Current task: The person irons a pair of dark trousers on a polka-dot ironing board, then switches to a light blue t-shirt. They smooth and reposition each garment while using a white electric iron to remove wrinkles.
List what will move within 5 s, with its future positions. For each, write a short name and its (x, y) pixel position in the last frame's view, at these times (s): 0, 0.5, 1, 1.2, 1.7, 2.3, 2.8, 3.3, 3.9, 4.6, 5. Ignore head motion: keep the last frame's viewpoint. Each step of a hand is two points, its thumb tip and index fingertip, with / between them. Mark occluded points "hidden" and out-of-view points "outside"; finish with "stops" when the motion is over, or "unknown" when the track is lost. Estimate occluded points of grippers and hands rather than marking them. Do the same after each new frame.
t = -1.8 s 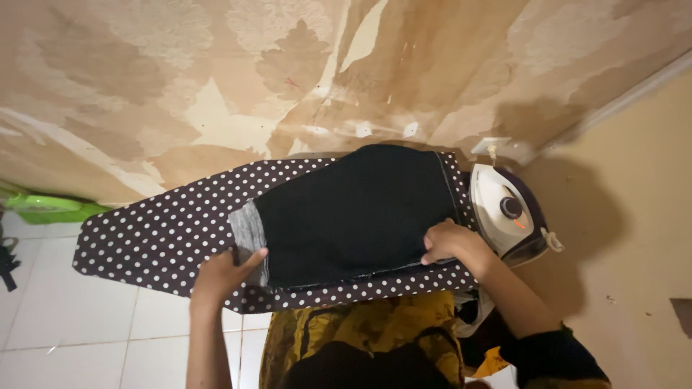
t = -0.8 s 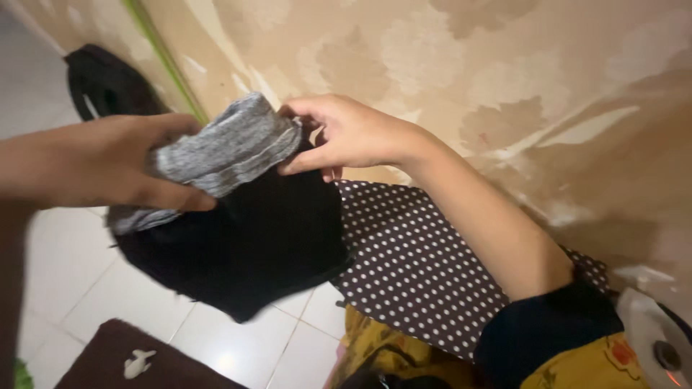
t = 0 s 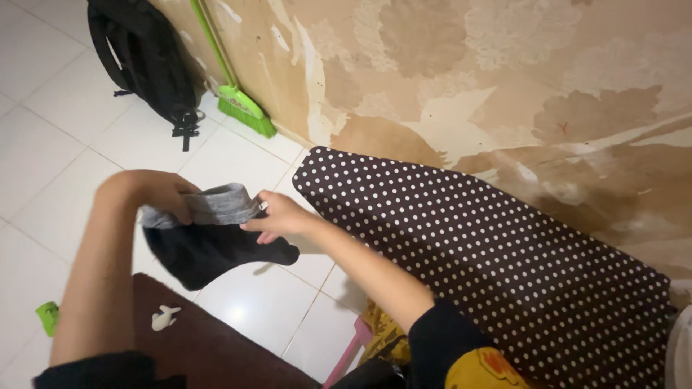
black shorts with grey waistband: (211, 236) (262, 204) (297, 248) (301, 289) stops
left hand: (184, 223)/(203, 205) (227, 207)/(245, 192) (252, 285)/(264, 275) (256, 251)/(268, 242) (315, 220)/(311, 208) outside outside outside outside outside outside
right hand: (242, 224)/(252, 209) (275, 213)/(280, 192) (300, 296)/(302, 287) (286, 257)/(283, 242) (448, 229)/(436, 203) outside outside outside outside outside outside

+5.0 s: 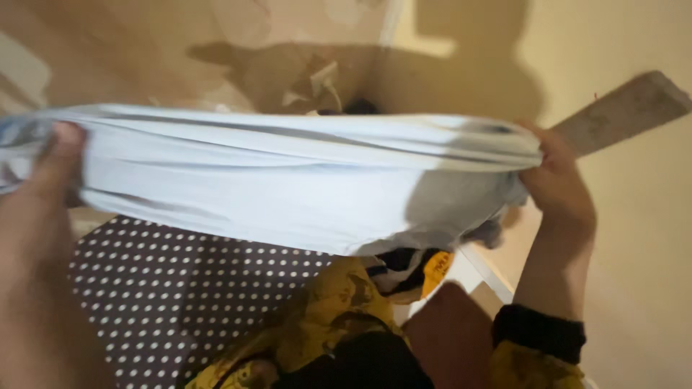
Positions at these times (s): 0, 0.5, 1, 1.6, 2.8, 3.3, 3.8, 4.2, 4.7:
light blue t-shirt: (303, 178) (224, 192) (215, 271) (147, 262) (213, 258) (223, 260) (230, 246) (243, 227) (280, 213)
left hand: (68, 128)/(81, 129) outside (167, 263)/(163, 237) outside outside/(118, 388) (91, 353)/(77, 378) (157, 302)/(172, 309) (255, 274)/(259, 267) (269, 274)/(272, 273)
right hand: (508, 161)/(499, 133) (318, 51)/(306, 9) (145, 252)/(102, 218) (267, 174)/(271, 159) (332, 187)/(332, 173) (355, 200)/(380, 199) (290, 207)/(299, 185) (271, 250)/(259, 235) (291, 237)/(280, 214)

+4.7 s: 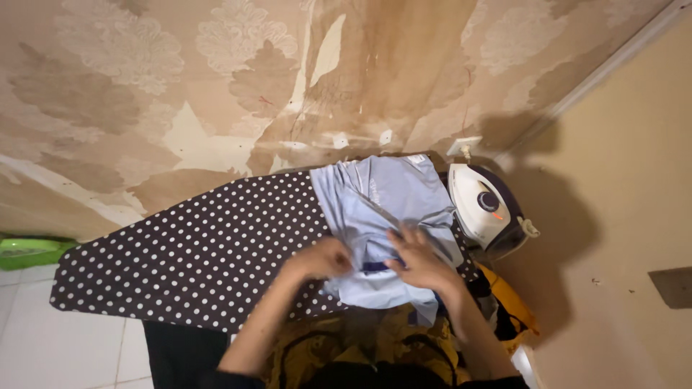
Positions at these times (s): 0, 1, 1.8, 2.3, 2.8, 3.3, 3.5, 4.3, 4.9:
light blue t-shirt: (384, 227) (396, 234) (177, 99) (237, 128) (259, 156) (292, 225) (293, 227) (274, 225) (291, 243)
left hand: (348, 273)/(350, 273) (329, 181)/(337, 170) outside (30, 128)/(37, 122) (41, 206)/(31, 183) (143, 264)/(122, 279) (162, 241)/(136, 259) (148, 287)/(131, 301) (139, 318)/(127, 327)
right hand: (384, 252)/(385, 228) (405, 261)/(423, 235) (336, 64)/(324, 40) (406, 72)/(401, 63) (464, 106)/(456, 99) (436, 222)/(436, 218) (404, 199)/(427, 188) (413, 221)/(428, 224) (460, 257)/(470, 267)

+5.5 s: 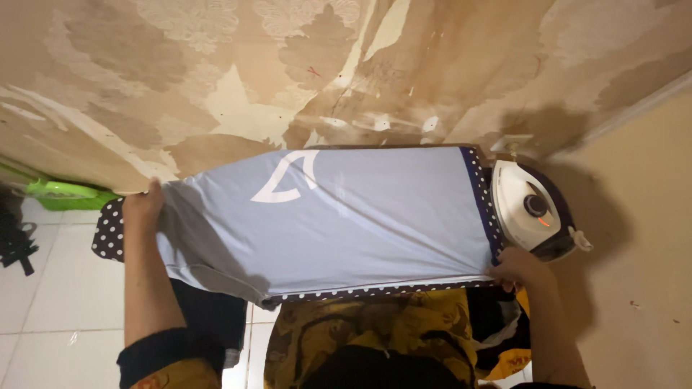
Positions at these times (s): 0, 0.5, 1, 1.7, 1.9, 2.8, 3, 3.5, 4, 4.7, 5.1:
light blue t-shirt: (322, 225) (318, 221) (315, 221) (304, 215) stops
white and purple electric iron: (530, 210) (530, 210) (530, 210) (526, 201) (526, 201) (339, 177) (333, 165) (373, 222) (418, 158) (419, 151) (457, 150)
left hand: (158, 176)/(150, 191) (162, 195)/(124, 207) (177, 227)/(116, 238) (285, 209)/(265, 184) (284, 208)/(263, 184) (283, 208)/(262, 184) (279, 207)/(262, 183) (272, 206)/(261, 185) stops
right hand: (487, 273)/(501, 278) (482, 267)/(497, 278) (486, 255)/(495, 267) (525, 178)/(537, 164) (534, 177)/(542, 165) (347, 166)/(345, 152) (338, 153)/(339, 139) (386, 238)/(374, 221) (414, 150)/(418, 137) (400, 143)/(405, 132) (435, 143)/(440, 132)

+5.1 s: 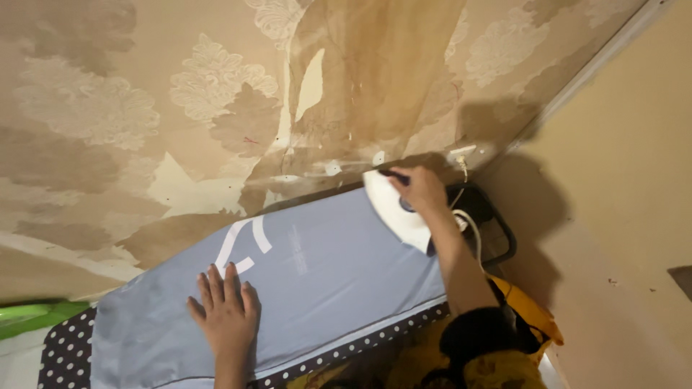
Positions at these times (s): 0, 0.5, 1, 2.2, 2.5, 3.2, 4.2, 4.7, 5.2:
white and purple electric iron: (402, 207) (361, 284) (440, 257) (419, 201) (331, 229) (424, 211) (425, 271) (315, 324) (337, 236)
left hand: (244, 287)/(228, 266) (245, 285)/(229, 263) (244, 282)/(228, 261) (257, 270)/(229, 256) (251, 274)/(228, 256) (252, 273)/(229, 254) (229, 313)/(218, 288) (187, 329)/(204, 294) (186, 326)/(201, 296)
right hand: (389, 181)/(391, 169) (351, 275)/(345, 258) (434, 243)/(432, 229) (410, 181)/(413, 169) (316, 225)/(313, 207) (411, 196)/(412, 181) (421, 269)/(412, 250) (304, 353)/(296, 332) (322, 226)/(321, 208)

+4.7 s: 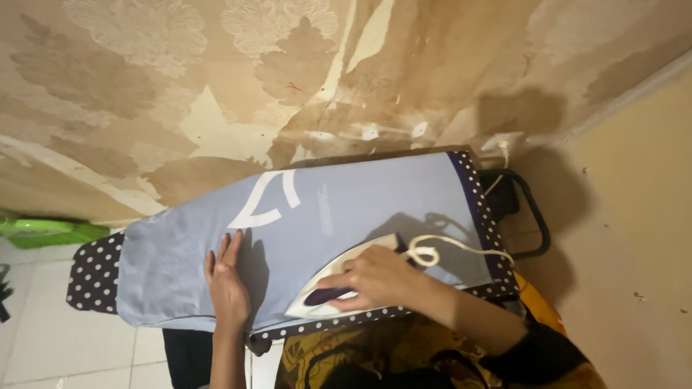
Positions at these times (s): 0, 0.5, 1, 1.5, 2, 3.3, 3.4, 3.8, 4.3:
white and purple electric iron: (346, 281) (378, 200) (341, 286) (332, 173) (342, 271) (308, 211) (339, 202) (468, 195) (370, 266)
left hand: (225, 262)/(241, 232) (225, 258)/(238, 233) (215, 266)/(236, 237) (208, 269)/(224, 236) (214, 265)/(226, 235) (248, 260)/(239, 239) stops
right hand: (333, 306)/(326, 285) (365, 187)/(365, 169) (334, 311)/(323, 295) (308, 158)/(310, 140) (335, 292)/(324, 278) (289, 200)/(294, 179) (322, 182)/(326, 166) (457, 167)/(466, 154) (356, 271)/(345, 251)

